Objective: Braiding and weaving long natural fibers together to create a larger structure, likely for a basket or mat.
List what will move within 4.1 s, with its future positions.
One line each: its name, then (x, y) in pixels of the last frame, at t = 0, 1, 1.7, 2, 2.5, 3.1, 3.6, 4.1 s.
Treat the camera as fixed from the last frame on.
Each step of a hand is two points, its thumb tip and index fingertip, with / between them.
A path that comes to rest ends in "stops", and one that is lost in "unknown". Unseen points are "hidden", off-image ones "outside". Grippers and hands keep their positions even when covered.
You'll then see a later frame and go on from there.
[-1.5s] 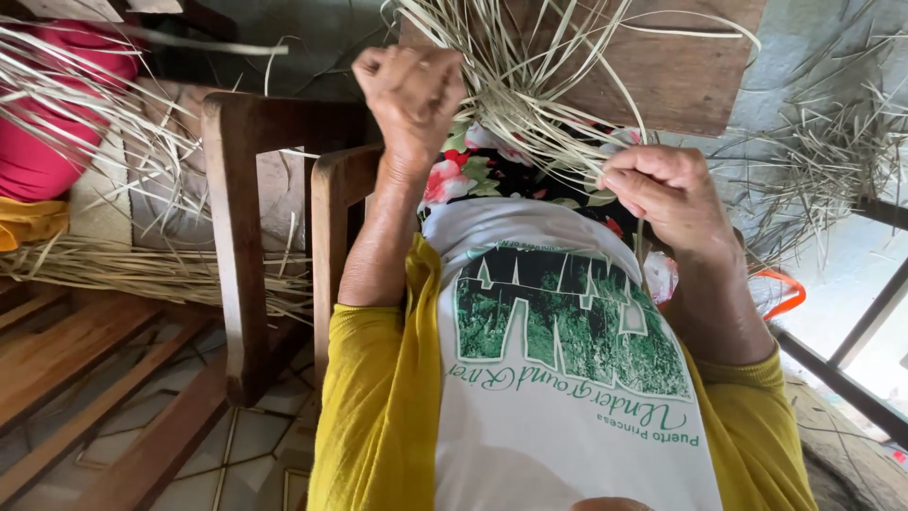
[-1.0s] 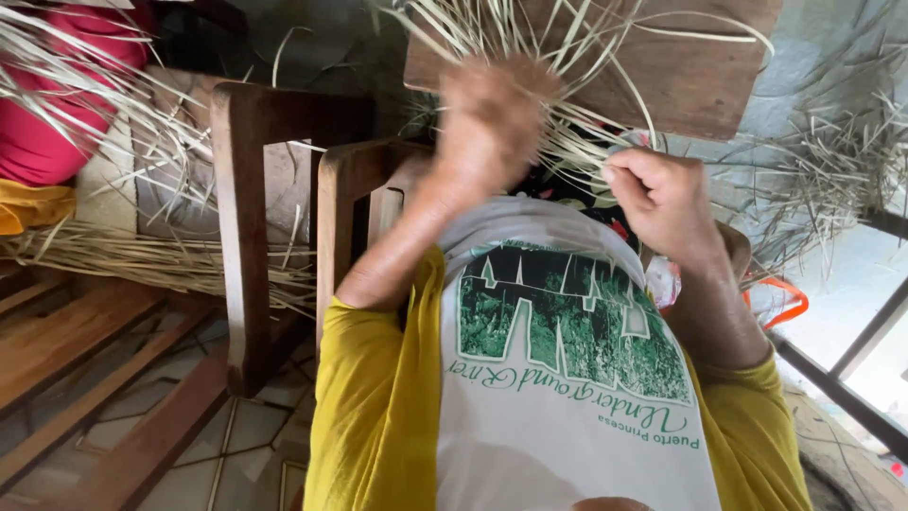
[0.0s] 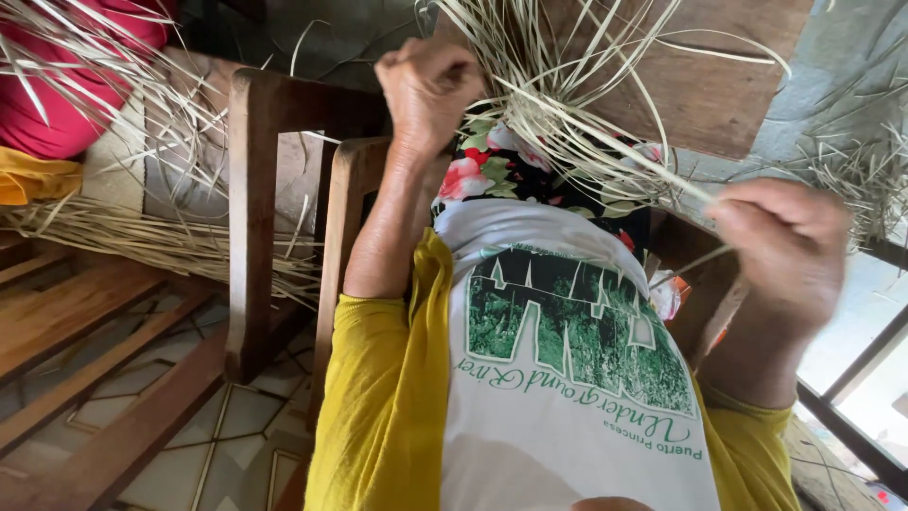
partly woven bundle of pale fibers: (528, 105) (550, 95) (543, 100) (543, 100) (543, 100) (543, 100) (529, 107) (530, 106)
long pale fiber strip: (624, 150) (576, 91) (571, 147) (598, 136) (566, 124) (575, 96) (585, 56) (561, 75)
left hand: (459, 66)/(473, 74) (578, 131)/(596, 129) unknown
right hand: (717, 207)/(715, 201) (559, 202)/(589, 204) (740, 289)/(727, 265) (784, 260)/(772, 261) (575, 107)/(583, 127) (571, 105)/(571, 100) (718, 30)/(724, 12) (533, 120)/(543, 112)

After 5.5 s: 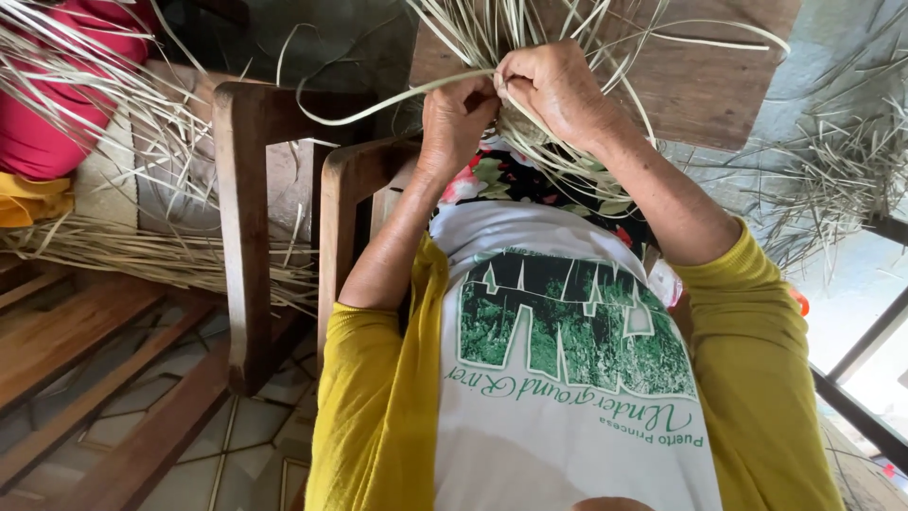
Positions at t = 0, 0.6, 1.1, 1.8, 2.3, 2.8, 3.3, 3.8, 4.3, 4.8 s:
partly woven bundle of pale fibers: (514, 108) (516, 112) (531, 124) (527, 121) (522, 116) (527, 119) (534, 122) (558, 94) (553, 91) (555, 102)
long pale fiber strip: (440, 85) (470, 168) (517, 98) (549, 63) hidden hidden hidden hidden hidden hidden
left hand: (496, 101)/(498, 103) (499, 100)/(497, 119) (511, 107)/(503, 129) (507, 101)/(479, 126) (505, 95)/(505, 115) (512, 88)/(482, 119) (520, 106)/(484, 128) (536, 95)/(485, 122) (543, 93)/(503, 118) (540, 81)/(530, 109)
right hand: (496, 83)/(495, 85) (509, 121)/(503, 113) outside/(514, 41) (748, 1)/outside (532, 101)/(548, 110) (515, 144)/(528, 155) (502, 172)/(516, 172) (536, 136)/(555, 133) (544, 97)/(563, 100) (546, 143)/(548, 154)

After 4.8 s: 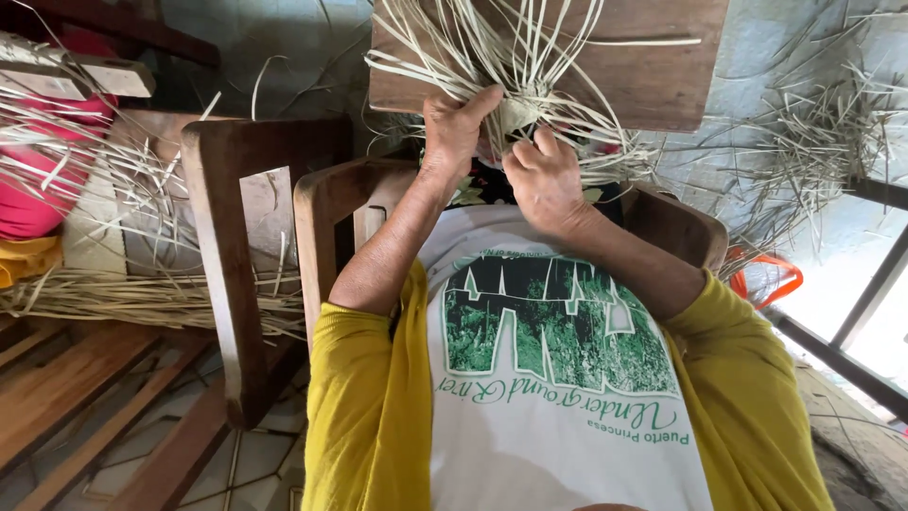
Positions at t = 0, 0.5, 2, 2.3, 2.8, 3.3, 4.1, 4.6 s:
left hand: (500, 91)/(494, 118) (517, 107)/(511, 124) (524, 101)/(488, 129) (529, 112)/(527, 96) (526, 108)/(524, 117) (519, 95)/(514, 119) (522, 106)/(518, 79) (514, 104)/(509, 106)
right hand: (516, 148)/(519, 159) (521, 124)/(535, 122) (536, 154)/(535, 166) (534, 138)/(534, 147) (545, 110)/(554, 113) (530, 122)/(537, 136) (576, 105)/(591, 85) outside

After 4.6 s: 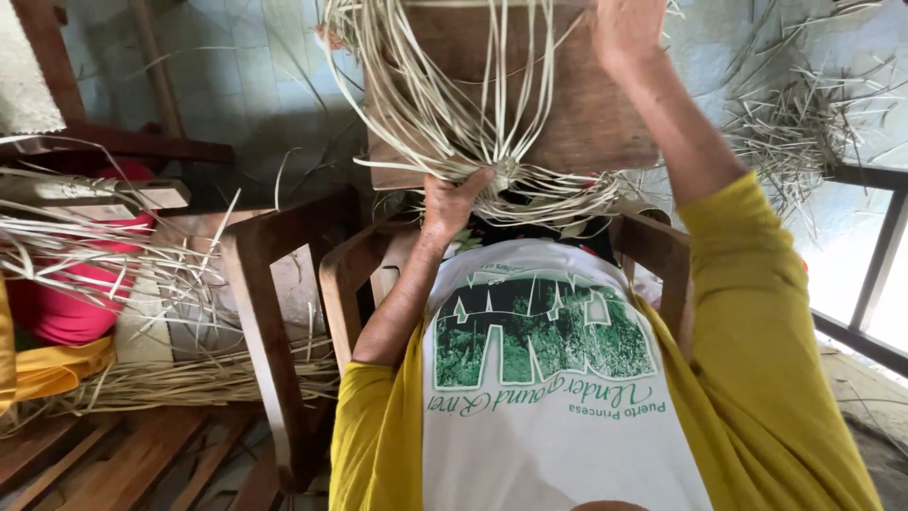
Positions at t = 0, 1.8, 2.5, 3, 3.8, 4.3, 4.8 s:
partly woven bundle of pale fibers: (499, 170) (512, 117) (514, 163) (493, 165) (536, 160) (535, 152) (520, 135)
long pale fiber strip: hidden outside (438, 223) (418, 236) (379, 205) (369, 223) (367, 250)
left hand: (491, 169)/(488, 172) (509, 116)/(490, 92) (502, 159)/(498, 157) (503, 165)/(498, 156) (520, 207)/(501, 154) (529, 161)/(526, 152) (488, 145)/(506, 134)
right hand: (573, 24)/(575, 34) outside (551, 77)/(562, 66) (496, 152)/(491, 149) (415, 221)/(404, 209) (392, 238)/(400, 241) (510, 170)/(511, 163)

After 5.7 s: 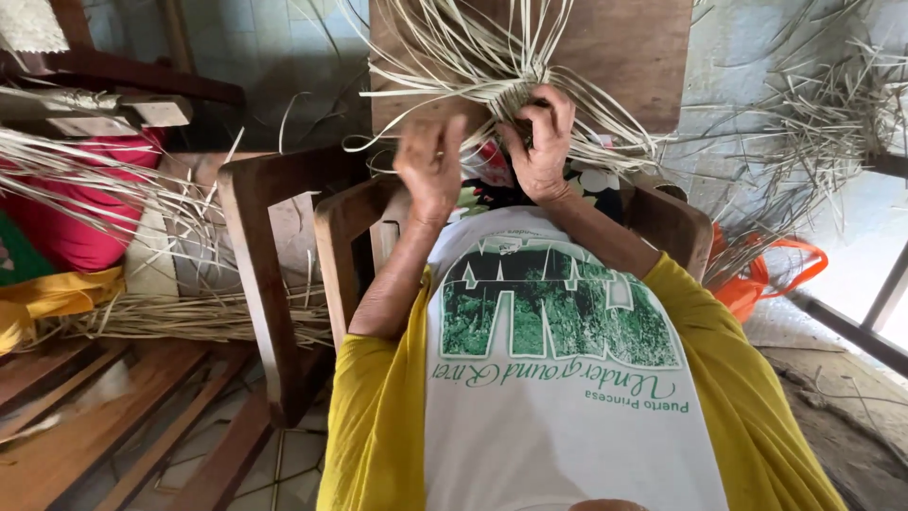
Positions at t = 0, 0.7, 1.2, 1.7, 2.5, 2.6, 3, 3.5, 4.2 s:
left hand: (459, 115)/(449, 118) (476, 104)/(454, 128) (479, 115)/(476, 113) (492, 106)/(470, 126) (505, 109)/(508, 94) (504, 110)/(506, 93) (500, 114)/(505, 94) (485, 113)/(483, 112) (483, 114)/(487, 105)
right hand: (500, 117)/(519, 113) (498, 119)/(518, 119) (499, 120)/(517, 120) (499, 122)/(516, 120) (498, 126)/(526, 91) (498, 127)/(520, 92) (495, 127)/(518, 93) (493, 126)/(530, 90) (494, 123)/(494, 101)

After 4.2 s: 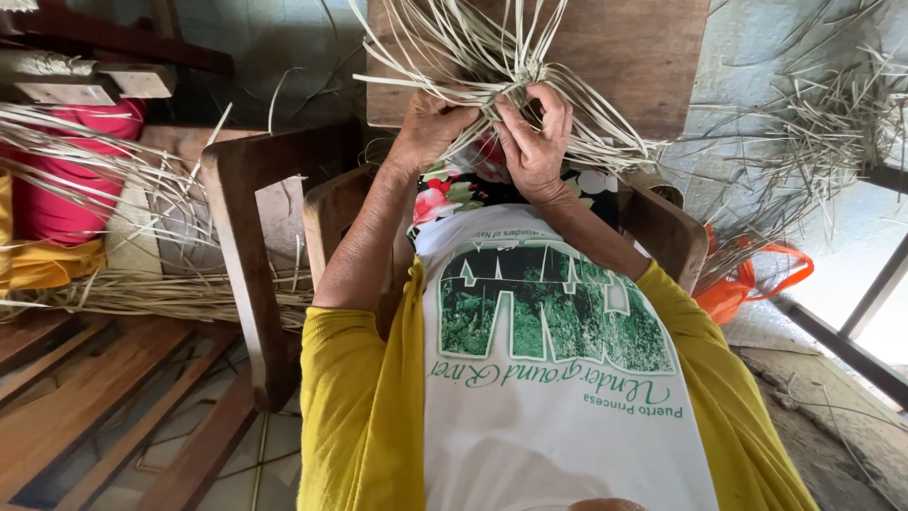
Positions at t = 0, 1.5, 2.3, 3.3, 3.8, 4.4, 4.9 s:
left hand: (485, 107)/(490, 98) (508, 92)/(509, 73) (494, 95)/(497, 106) (494, 92)/(486, 119) (491, 98)/(494, 109) (500, 105)/(504, 107) (503, 106)/(504, 103)
right hand: (496, 118)/(497, 95) (503, 111)/(524, 78) (505, 103)/(512, 81) (510, 121)/(516, 130) (513, 125)/(533, 151) (511, 128)/(517, 137) (512, 99)/(496, 95)

